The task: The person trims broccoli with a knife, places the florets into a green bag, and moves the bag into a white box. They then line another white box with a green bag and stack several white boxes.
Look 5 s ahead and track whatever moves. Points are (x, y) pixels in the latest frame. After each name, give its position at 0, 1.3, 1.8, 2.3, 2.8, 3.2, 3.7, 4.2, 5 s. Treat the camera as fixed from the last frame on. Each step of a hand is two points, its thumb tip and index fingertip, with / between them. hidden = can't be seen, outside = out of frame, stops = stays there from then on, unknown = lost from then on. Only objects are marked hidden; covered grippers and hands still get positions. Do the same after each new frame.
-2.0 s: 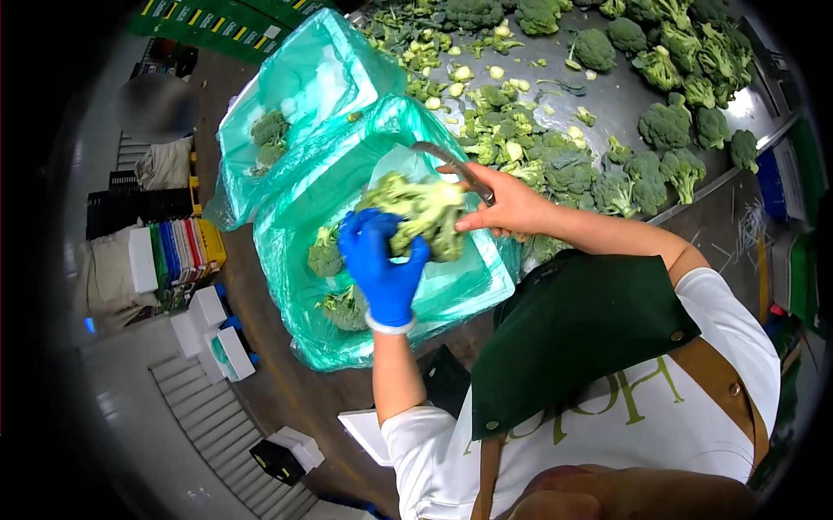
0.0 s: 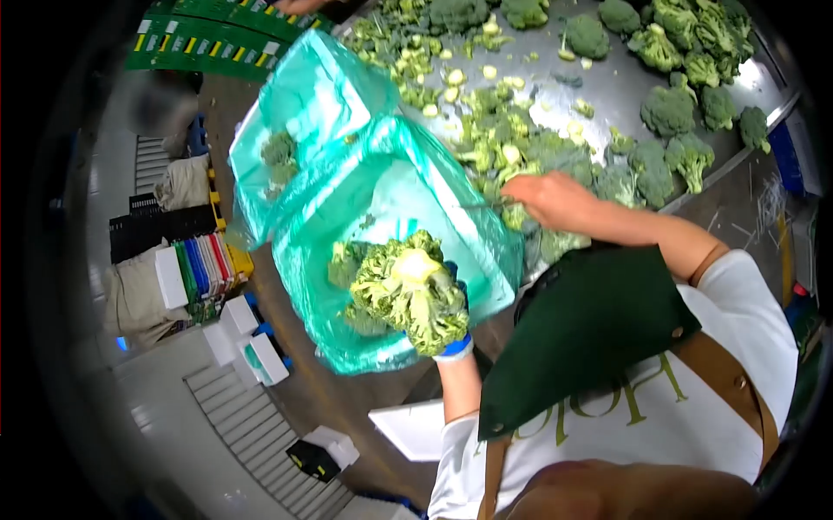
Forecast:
curved knife with wooden handle: hidden (511, 192) (525, 192) (556, 226) (553, 203) (543, 196) (543, 176) (581, 145) (623, 124)
large broccoli head: (410, 289) (421, 258) (480, 195) (499, 203) (498, 180) (521, 175) (548, 161) (634, 99) (744, 79)
left hand: (413, 292)/(422, 269) (449, 287)/(385, 243) (468, 257)/(428, 219) (500, 240)/(443, 188) (469, 219)/(423, 198) (477, 216)/(426, 199) (468, 222)/(416, 200) (530, 171)/(483, 141) (435, 197)/(433, 182)
right hand: (528, 203)/(510, 195) (522, 227)/(489, 182) (510, 188)/(501, 192) (525, 204)/(520, 228) (582, 202)/(560, 181) (575, 192)/(562, 172) (536, 199)/(531, 173) (571, 157)/(555, 143) (740, 86)/(739, 91)

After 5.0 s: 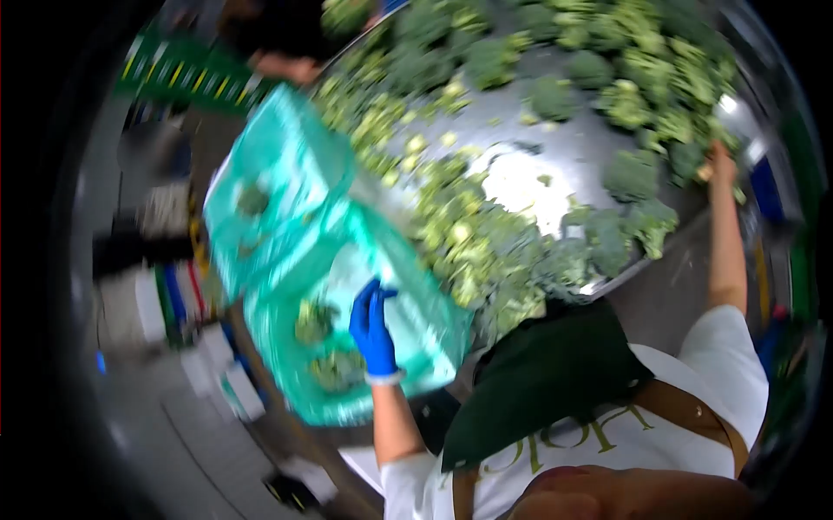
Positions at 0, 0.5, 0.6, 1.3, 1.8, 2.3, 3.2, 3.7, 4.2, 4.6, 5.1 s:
curved knife with wooden handle: (570, 214) (596, 197) (576, 206) (454, 283) (404, 340) (426, 316) (478, 265) (505, 325) (510, 250) (547, 284) (539, 316)
round broccoli head: (312, 321) (312, 320) (315, 318) (320, 335) (418, 346) (396, 349) (443, 299) (456, 297) (468, 258) (504, 226) (482, 256)
left hand: (375, 298)/(374, 281) (316, 337)/(287, 331) (322, 327)/(289, 323) (301, 368)/(306, 338) (397, 389)/(377, 343) (403, 385)/(356, 351) (457, 381)/(372, 340) (469, 360)/(394, 314) (450, 329)/(409, 294) (503, 289)/(458, 241) (492, 308)/(441, 242)
right hand: (715, 136)/(713, 141) (587, 203)/(580, 191) (566, 234)/(560, 224) (485, 294)/(466, 281) (433, 321)/(415, 312) (447, 341)/(441, 323) (468, 296)/(460, 281) (471, 294)/(468, 310) (506, 269)/(508, 272) (528, 245)/(515, 276) (516, 278)/(509, 300)

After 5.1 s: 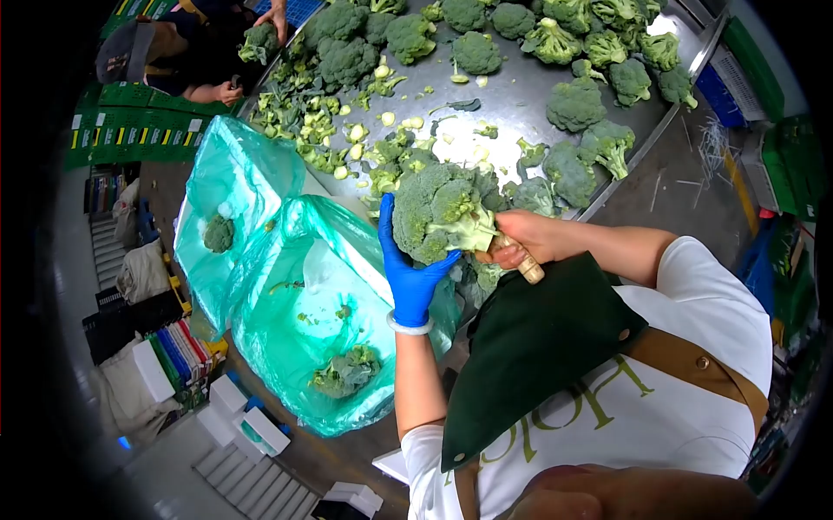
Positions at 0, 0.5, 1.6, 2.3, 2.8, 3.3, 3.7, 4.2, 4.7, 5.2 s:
curved knife with wooden handle: (513, 252) (454, 262) (457, 295) (443, 292) (491, 158) outside outside (485, 48) (431, 204) (378, 258)
round broccoli head: (441, 213) (435, 284) (433, 318) (427, 321) (445, 208) outside hidden hidden hidden hidden
leafy broccoli head: (354, 369) (354, 369) (354, 369) (354, 369) (354, 369) (354, 369) (354, 369) (350, 370) (296, 361) (360, 312)
left hand: (458, 252)/(390, 201) (422, 309)/(402, 274) (418, 333)/(407, 296) (415, 338)/(391, 304) (440, 263)/(395, 232) (417, 255)/(406, 236) (330, 326)/(319, 314) (363, 375)/(349, 351) (286, 380)/(281, 360) (366, 335)/(336, 332)
right hand: (478, 221)/(477, 244) (486, 235)/(461, 227) (470, 279)/(446, 269) (462, 259)/(441, 252) (477, 196)/(476, 186) outside outside (508, 69)/(490, 55) (440, 230)/(430, 226) (382, 310)/(371, 265)

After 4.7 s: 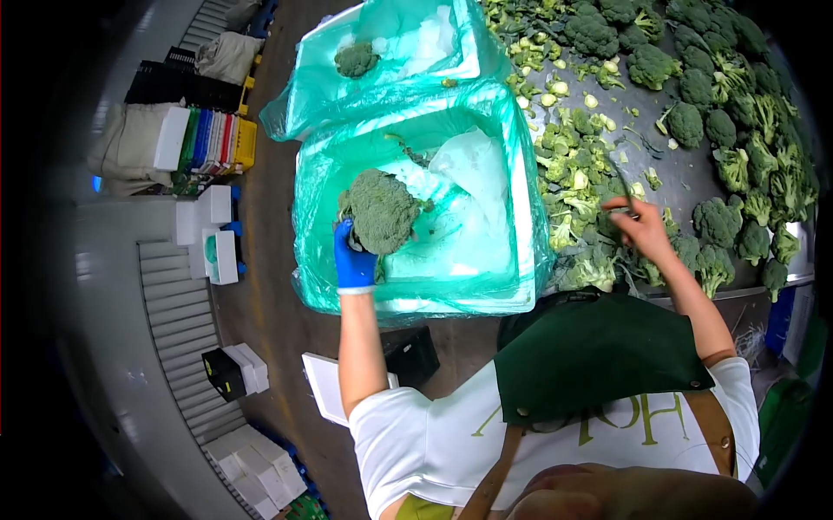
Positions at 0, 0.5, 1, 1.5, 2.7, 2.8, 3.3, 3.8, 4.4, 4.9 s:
curved knife with wooden handle: (625, 192) (581, 192) (610, 195) (653, 196) hidden hidden (636, 197) (747, 176) hidden hidden
leafy broccoli head: (380, 212) (529, 217) (565, 216) (604, 211) (559, 263) (564, 248) (611, 232) (730, 147) (716, 64) (723, 70)
left hand: (352, 222)/(358, 200) (521, 243)/(490, 217) (538, 213)/(537, 202) (506, 188)/(498, 169) (570, 280)/(530, 215) (580, 274)/(527, 208) (612, 276)/(604, 222) (606, 221)/(592, 169) (546, 205)/(530, 166) (366, 258)/(342, 232)
right hand: (615, 216)/(607, 206) (558, 234)/(560, 190) (585, 235)/(593, 195) (626, 240)/(632, 191) (660, 220)/(654, 191) (639, 237)/(635, 203) (614, 247)/(607, 216) (728, 168)/(731, 167) (724, 70)/(721, 61) (714, 114)/(710, 91)

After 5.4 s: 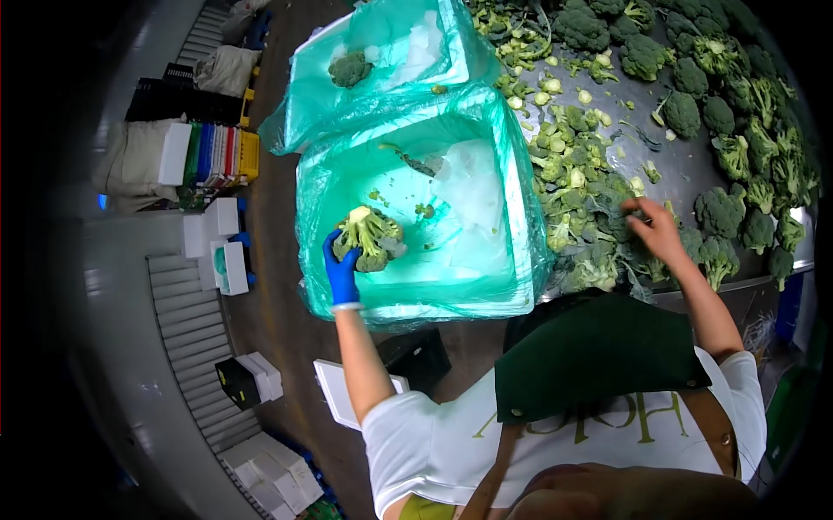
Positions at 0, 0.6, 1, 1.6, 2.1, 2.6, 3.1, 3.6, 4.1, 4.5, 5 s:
curved knife with wooden handle: hidden (509, 245) (542, 228) (570, 212) (594, 197) (588, 233) (596, 220) (604, 205) (589, 232) (584, 239) (569, 251)
branching broccoli head: (368, 239) (486, 257) (508, 251) (509, 241) (532, 216) (509, 229) (507, 232) (544, 224) (503, 228) (509, 231) (534, 262)
left hand: (359, 249)/(341, 232) (472, 273)/(448, 234) (496, 266)/(475, 236) (505, 256)/(480, 221) (560, 286)/(491, 193) (526, 267)/(476, 209) (506, 261)/(478, 215) (556, 275)/(501, 183) (484, 250)/(483, 213) (480, 246)/(495, 221) (548, 259)/(545, 228)
right hand: (634, 221)/(629, 207) (552, 229)/(525, 211) (582, 220)/(569, 200) (572, 236)/(569, 191) (579, 224)/(581, 233) (621, 236)/(613, 221) (603, 243)/(598, 200) (594, 218)/(596, 230) (614, 236)/(606, 219) (613, 241)/(604, 224) (598, 228)/(593, 215)

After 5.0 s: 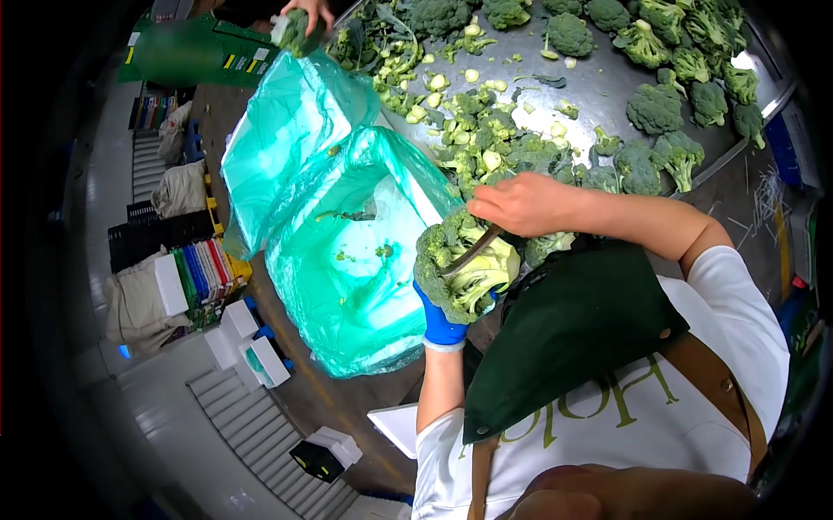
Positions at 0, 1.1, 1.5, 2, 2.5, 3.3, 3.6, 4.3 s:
curved knife with wooden handle: (474, 250) (476, 232) (499, 186) (595, 71) (614, 86) (640, 108) (647, 160) (633, 135)
branching broccoli head: (465, 266) (418, 266) (425, 265) (546, 99) outside hidden hidden hidden
green plastic liner bag: (377, 252) (377, 252) (377, 252) (377, 252) (377, 252) (381, 253) (391, 257) (344, 252)
left hand: (466, 263)/(453, 235) (410, 300)/(380, 266) (431, 297)/(378, 263) (499, 223)/(458, 182) (497, 247)/(479, 230) (419, 330)/(433, 313) (415, 351)/(418, 347) (288, 367)/(281, 355)
right hand: (495, 213)/(480, 206) (514, 218)/(504, 210) (538, 205)/(529, 189) (577, 88)/(578, 84) unknown

